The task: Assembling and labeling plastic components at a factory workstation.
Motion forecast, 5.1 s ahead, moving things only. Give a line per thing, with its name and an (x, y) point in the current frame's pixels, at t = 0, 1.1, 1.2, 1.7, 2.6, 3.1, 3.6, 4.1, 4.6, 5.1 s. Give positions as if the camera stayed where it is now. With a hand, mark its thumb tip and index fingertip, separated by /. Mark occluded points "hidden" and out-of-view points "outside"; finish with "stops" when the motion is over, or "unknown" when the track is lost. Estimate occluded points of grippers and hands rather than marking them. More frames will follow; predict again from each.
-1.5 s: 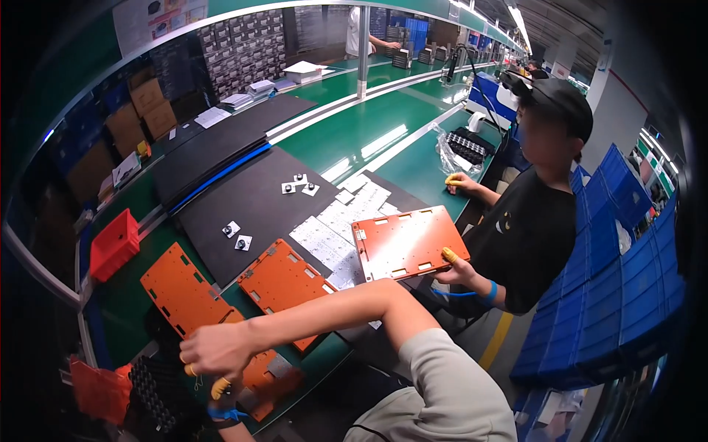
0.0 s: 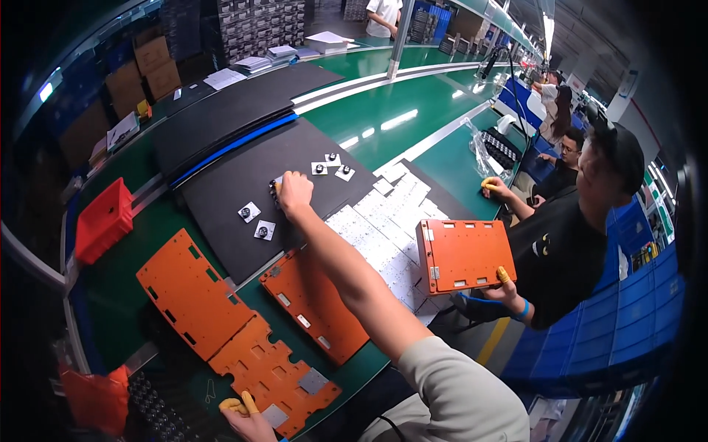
closed orange hinged fixture: (467, 255) (434, 304) (366, 363) outside hidden hidden hidden hidden hidden hidden
left hand: (246, 393)/(241, 403) (322, 441)/(305, 419) outside/(300, 414) outside unknown
right hand: (278, 184)/(285, 179) (440, 334)/(437, 310) (395, 388)/(388, 354) outside unknown

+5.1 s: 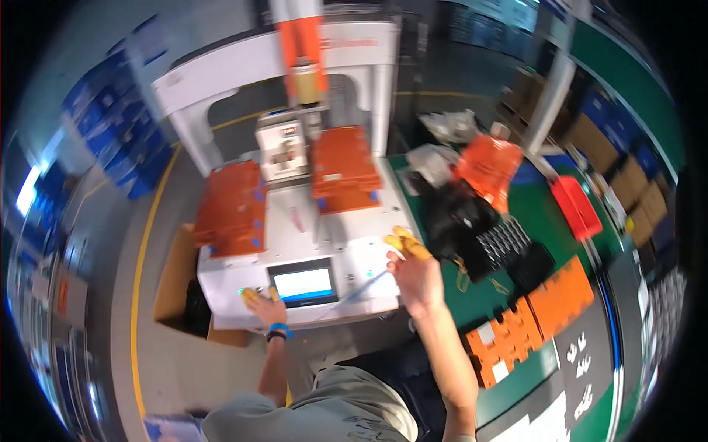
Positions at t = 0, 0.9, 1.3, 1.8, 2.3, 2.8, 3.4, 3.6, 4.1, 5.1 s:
square white plate with black lens: (500, 370) (482, 330) (496, 353) (498, 356) (500, 355) (501, 349) (516, 345) (532, 343) (567, 362) (574, 362)
square white plate with black lens: (487, 334) (485, 365) (480, 366) (481, 372) (484, 370) (533, 373) (574, 371) stops
left hand: (269, 288)/(244, 290) (474, 323)/(469, 318) (491, 344)/(483, 344) (491, 348)/(486, 350) (490, 347)/(484, 349) (493, 341)/(490, 345) (506, 344)/(504, 351) (507, 340)/(499, 356) (486, 357)/(507, 312) (493, 362)/(521, 322)
right hand: (409, 240)/(393, 229) (490, 370)/(490, 377) (490, 374)/(485, 378) (492, 375)/(487, 378) (494, 371)/(488, 377) (575, 383)/(573, 382) (522, 349)/(529, 344) (538, 352)/(536, 347) (569, 367)/(565, 376) (505, 395)/(523, 404)

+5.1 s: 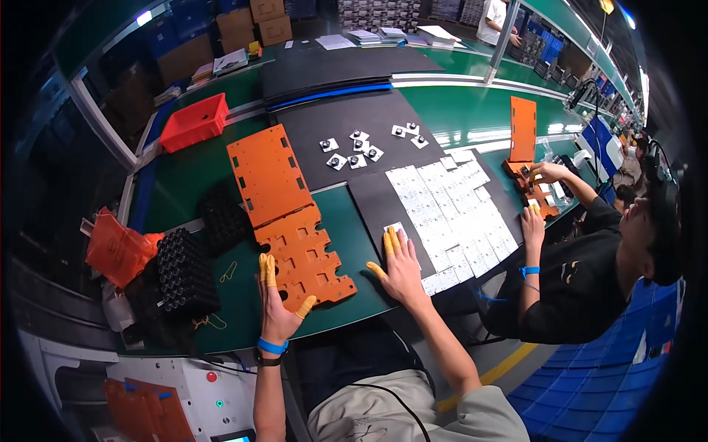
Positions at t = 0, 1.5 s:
flat white square plate: (395, 232) (373, 233)
left hand: (315, 298)/(269, 260) (295, 273)/(315, 261)
right hand: (370, 263)/(390, 235) (313, 288)/(308, 275)

